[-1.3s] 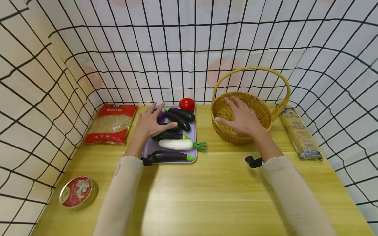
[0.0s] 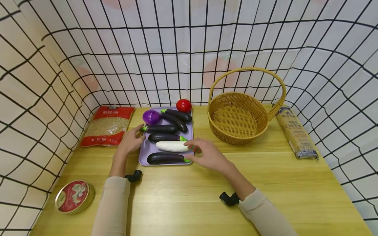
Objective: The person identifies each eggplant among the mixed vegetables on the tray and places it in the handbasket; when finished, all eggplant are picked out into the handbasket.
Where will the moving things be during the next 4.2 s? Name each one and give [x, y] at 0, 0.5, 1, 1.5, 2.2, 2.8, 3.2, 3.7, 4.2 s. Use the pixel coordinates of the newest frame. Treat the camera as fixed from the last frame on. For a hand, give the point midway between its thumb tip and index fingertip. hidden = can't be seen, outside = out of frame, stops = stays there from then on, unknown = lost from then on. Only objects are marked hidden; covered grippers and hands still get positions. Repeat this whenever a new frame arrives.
dark purple eggplant: [167, 159] [167, 159] [167, 158] [176, 149] [213, 124] [232, 112] stops
right hand: [188, 151] [183, 157] [181, 157] [192, 149] [228, 127] [245, 113] [246, 111] [246, 110] [243, 109]

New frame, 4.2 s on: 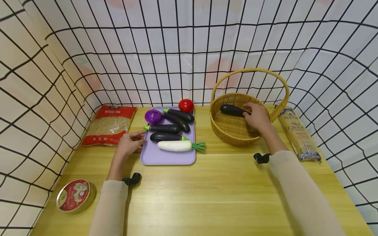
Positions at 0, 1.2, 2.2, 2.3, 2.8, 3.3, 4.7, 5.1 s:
dark purple eggplant: [169, 136] [169, 136] [168, 136] [168, 136] [172, 136] [186, 128] [234, 117] [234, 117]
right hand: [245, 110] [194, 135] [183, 136] [183, 136] [184, 136] [201, 130] [246, 118] [246, 118]

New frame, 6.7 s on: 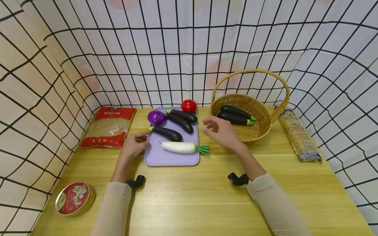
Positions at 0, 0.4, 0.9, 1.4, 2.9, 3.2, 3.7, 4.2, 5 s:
dark purple eggplant: [166, 133] [166, 133] [166, 133] [167, 133] [189, 123] [207, 119] [231, 119] [234, 123] [234, 126]
right hand: [205, 126] [191, 132] [185, 134] [179, 134] [204, 125] [222, 121] [244, 120] [247, 123] [243, 120]

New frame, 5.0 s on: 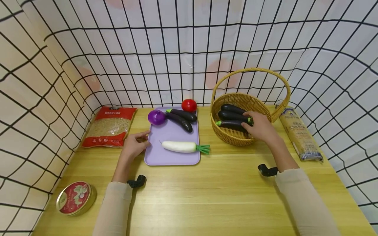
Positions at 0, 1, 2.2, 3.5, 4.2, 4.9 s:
long glossy purple eggplant: [180, 121] [180, 121] [179, 121] [186, 121] [216, 119] [241, 122]
right hand: [244, 120] [200, 125] [187, 124] [199, 123] [231, 121] [255, 124]

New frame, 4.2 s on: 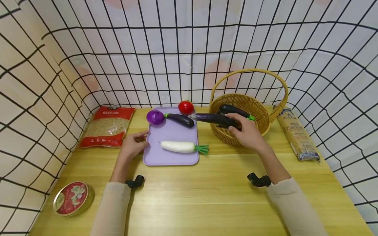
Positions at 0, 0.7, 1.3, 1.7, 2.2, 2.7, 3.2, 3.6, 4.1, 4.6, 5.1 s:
long glossy purple eggplant: [215, 119] [239, 123] [237, 129] [236, 132] stops
right hand: [230, 121] [253, 124] [249, 130] [247, 128] [240, 120] [217, 120] [201, 120] [195, 121] [190, 121] stops

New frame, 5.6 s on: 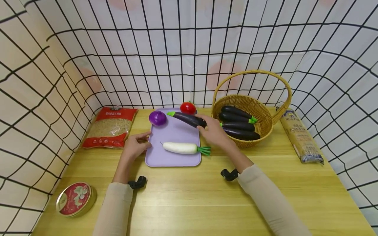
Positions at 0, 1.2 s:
dark purple eggplant: [188, 119] [243, 114]
right hand: [198, 121] [255, 118]

